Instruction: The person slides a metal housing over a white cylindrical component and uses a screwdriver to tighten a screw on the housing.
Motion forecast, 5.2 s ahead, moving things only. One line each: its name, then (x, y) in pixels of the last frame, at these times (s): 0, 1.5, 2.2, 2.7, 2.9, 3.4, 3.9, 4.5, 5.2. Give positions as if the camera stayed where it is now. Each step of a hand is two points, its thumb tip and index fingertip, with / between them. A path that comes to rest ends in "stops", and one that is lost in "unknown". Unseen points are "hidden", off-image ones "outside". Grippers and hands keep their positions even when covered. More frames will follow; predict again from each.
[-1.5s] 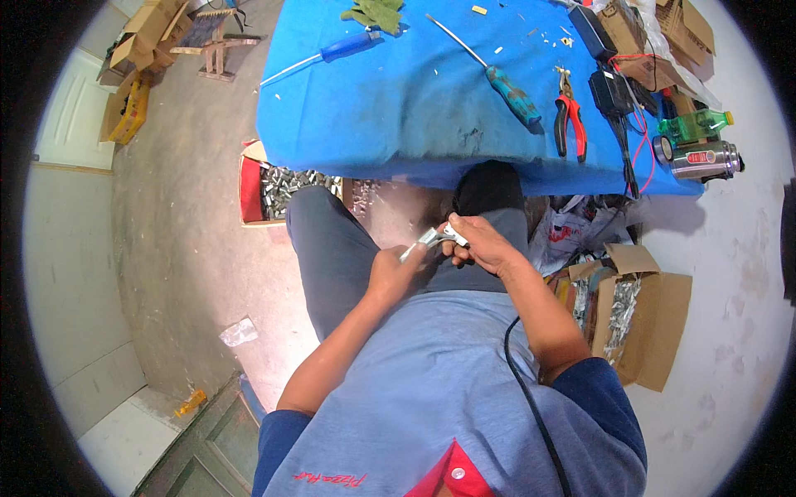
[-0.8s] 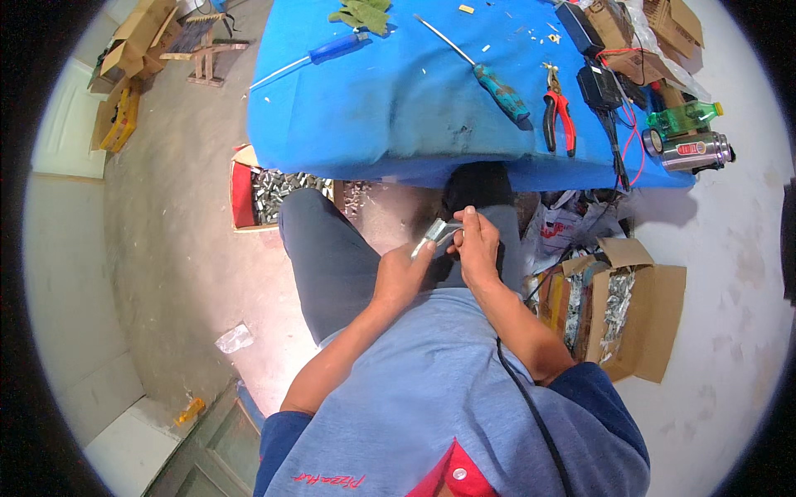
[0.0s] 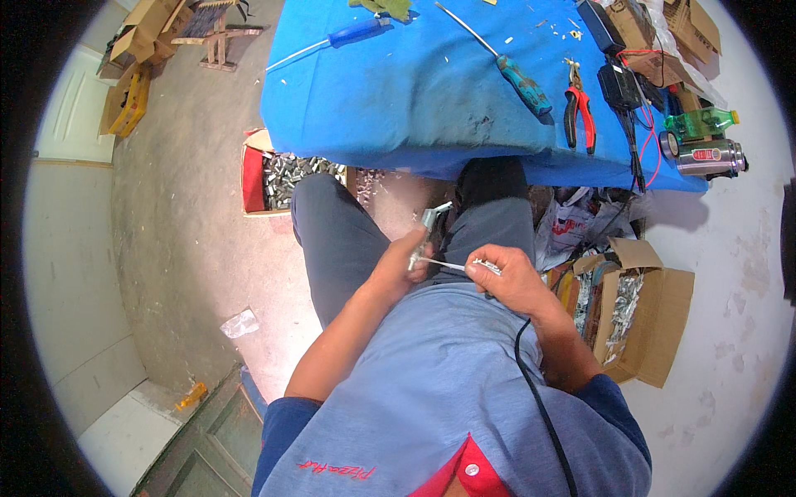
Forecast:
metal-sleeved component with wired white connector: (424, 231) (435, 226) (444, 228) (442, 231) (444, 231) (445, 227) (441, 225) (438, 227) (465, 203)
left hand: (418, 224)/(427, 248) (436, 230)/(439, 253) (451, 241)/(448, 253) (447, 246)/(449, 257) (447, 246)/(446, 257) (446, 245)/(444, 252) (447, 244)/(446, 248) (452, 243)/(451, 250) (461, 253)/(461, 234)
right hand: (468, 268)/(470, 271) (470, 202)/(454, 210) (467, 198)/(463, 209) (466, 200)/(465, 207) (466, 198)/(471, 205) (471, 196)/(476, 206) (475, 194)/(473, 200) (454, 218)/(461, 208) (468, 229)/(463, 207)

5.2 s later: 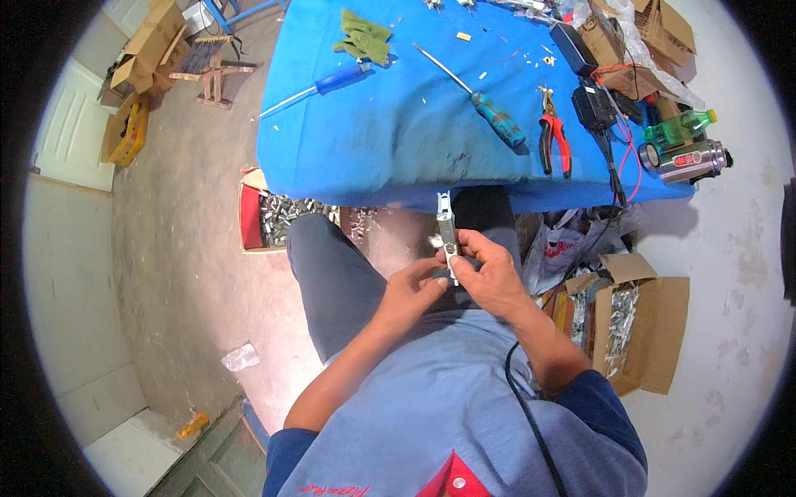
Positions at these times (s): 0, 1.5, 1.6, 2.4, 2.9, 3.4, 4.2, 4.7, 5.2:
metal-sleeved component with wired white connector: (448, 236) (441, 274) (440, 273) (435, 272) (448, 275) (452, 285) (454, 292) (382, 147) (381, 143)
left hand: (447, 283)/(446, 265) (444, 292)/(425, 288) (441, 289)/(423, 287) (432, 283)/(413, 289) (432, 286)/(418, 292) (434, 289)/(429, 316) (429, 293)/(426, 312) (357, 150)/(351, 164) (374, 157)/(354, 143)
right hand: (452, 260)/(446, 240) (461, 274)/(455, 260) (461, 275)/(454, 261) (452, 278)/(450, 266) (470, 282)/(466, 268) (473, 287)/(464, 275) (486, 301)/(476, 279) (421, 152)/(402, 131) (411, 149)/(400, 129)

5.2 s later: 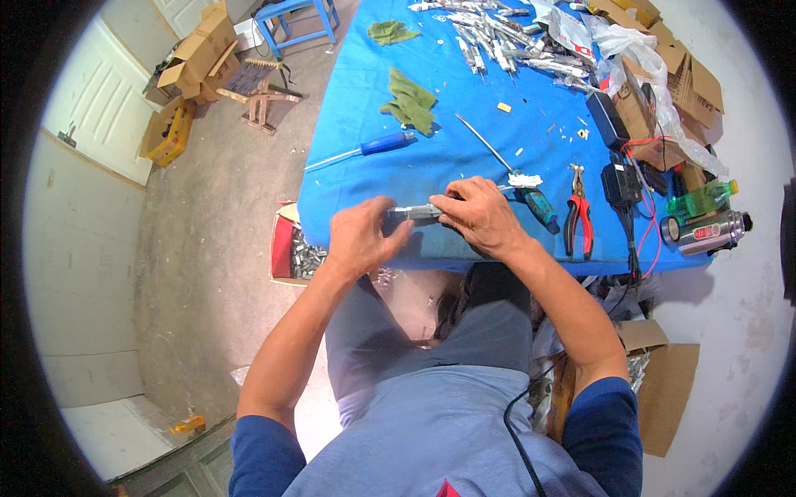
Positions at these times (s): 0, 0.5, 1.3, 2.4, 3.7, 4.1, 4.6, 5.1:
metal-sleeved component with wired white connector: (418, 212) (443, 209) (435, 204) (438, 208) (437, 204) (430, 198) (426, 196) (424, 194)
teal-handled screwdriver: (512, 173) (512, 173) (512, 173) (542, 176) (516, 274) (519, 271) (517, 262) (516, 252)
left hand: (410, 225)/(393, 208) (430, 223)/(401, 220) (422, 220)/(395, 221) (426, 226)/(400, 233) (426, 224)/(401, 234) (420, 227)/(400, 238) stops
right hand: (445, 221)/(437, 201) (494, 186)/(487, 176) (442, 482)/(409, 465) (549, 211)/(561, 197) (534, 307)/(536, 272) (538, 298)/(539, 269) (536, 287)/(536, 260) (536, 280)/(533, 252)

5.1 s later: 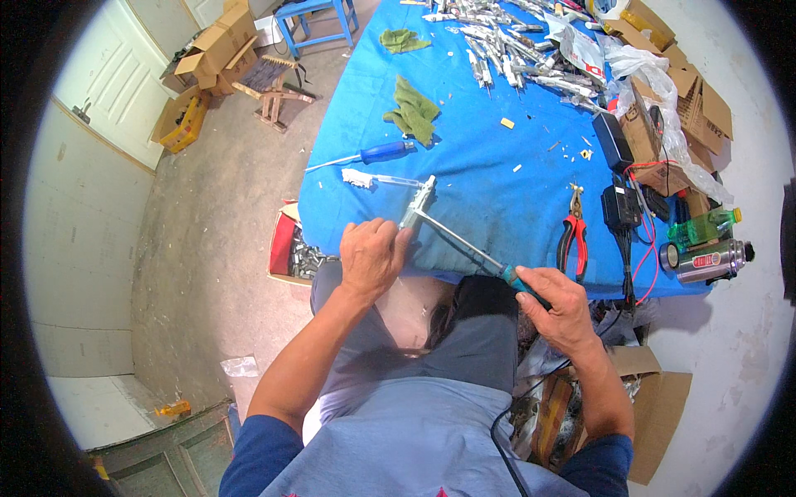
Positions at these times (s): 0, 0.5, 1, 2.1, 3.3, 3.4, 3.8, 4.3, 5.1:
teal-handled screwdriver: (505, 268) (507, 258) (507, 248) (503, 244) (508, 256) (502, 254) (506, 248) (503, 246) (498, 240)
right hand: (523, 298)/(521, 270) (530, 285)/(526, 258) (536, 276)/(528, 249) (529, 262)/(522, 241) (530, 272)/(525, 250) (525, 277)/(521, 252) (527, 269)/(522, 246) (524, 268)/(518, 245) (522, 256)/(515, 236)

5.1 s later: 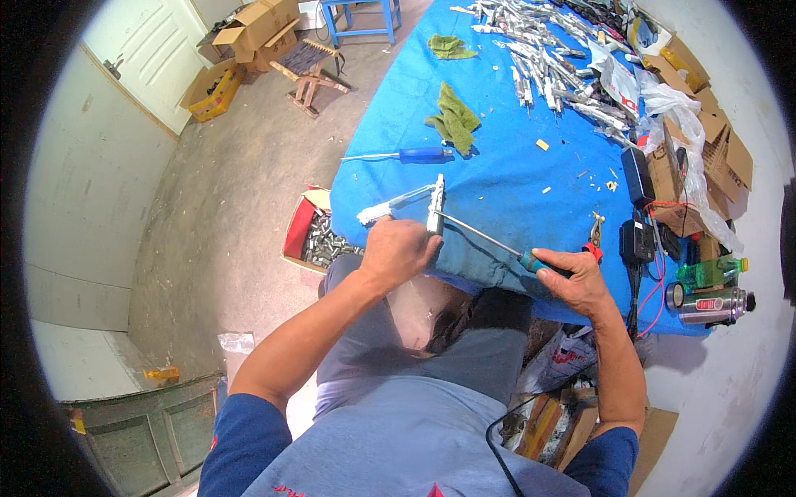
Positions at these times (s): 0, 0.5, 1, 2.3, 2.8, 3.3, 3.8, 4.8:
metal-sleeved component with wired white connector: (437, 207) (435, 207) (447, 222) (453, 232) (451, 230) (453, 229) (451, 229) (442, 220)
teal-handled screwdriver: (520, 256) (517, 265) (536, 267) (526, 296) (511, 300) (517, 300) (519, 298) (530, 292)
left hand: (439, 242)/(415, 248) (437, 242)/(416, 249) (440, 252)/(420, 256) (434, 262)/(410, 261) (434, 261)/(412, 262) (436, 258)/(412, 259) (436, 259)/(413, 261) (442, 256)/(422, 265)
right hand: (539, 275)/(535, 255) (538, 275)/(528, 266) (554, 292)/(550, 267) (544, 320)/(538, 298) (524, 330)/(518, 302) (532, 320)/(522, 300) (533, 314)/(525, 292) (519, 313)/(521, 300)

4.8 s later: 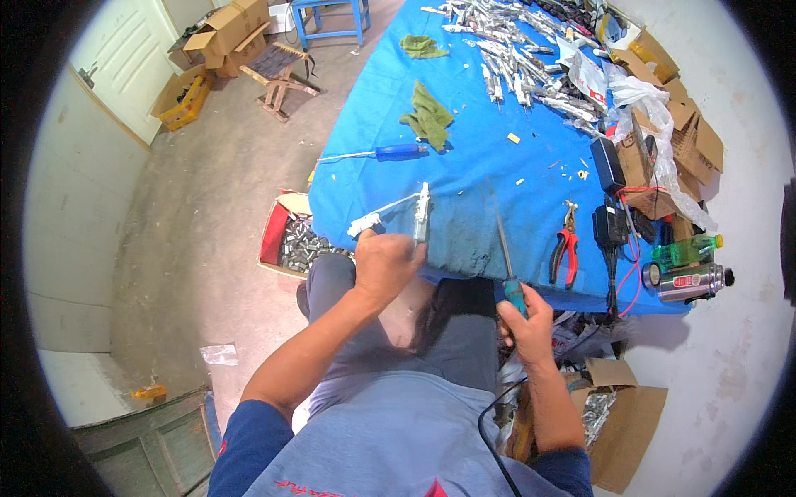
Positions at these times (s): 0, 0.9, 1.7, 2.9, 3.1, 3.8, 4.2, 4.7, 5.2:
metal-sleeved component with wired white connector: (422, 215) (468, 242) (453, 247) (453, 238) (447, 232) (454, 226) stops
teal-handled screwdriver: (511, 280) (487, 227) (462, 228) (460, 201) (516, 189) (490, 319) stops
left hand: (424, 250)/(404, 259) (469, 313)/(453, 306) (430, 229)/(417, 227) (438, 251)/(415, 239) (436, 243)/(414, 234) (447, 241)/(418, 245) stops
right hand: (503, 300)/(504, 288) (466, 258)/(470, 251) (478, 261)/(468, 255) (474, 229)/(468, 227) (515, 212)/(507, 216) (506, 339)/(495, 319) (511, 334)/(498, 317) (517, 329)/(498, 313) (506, 330)/(496, 312)

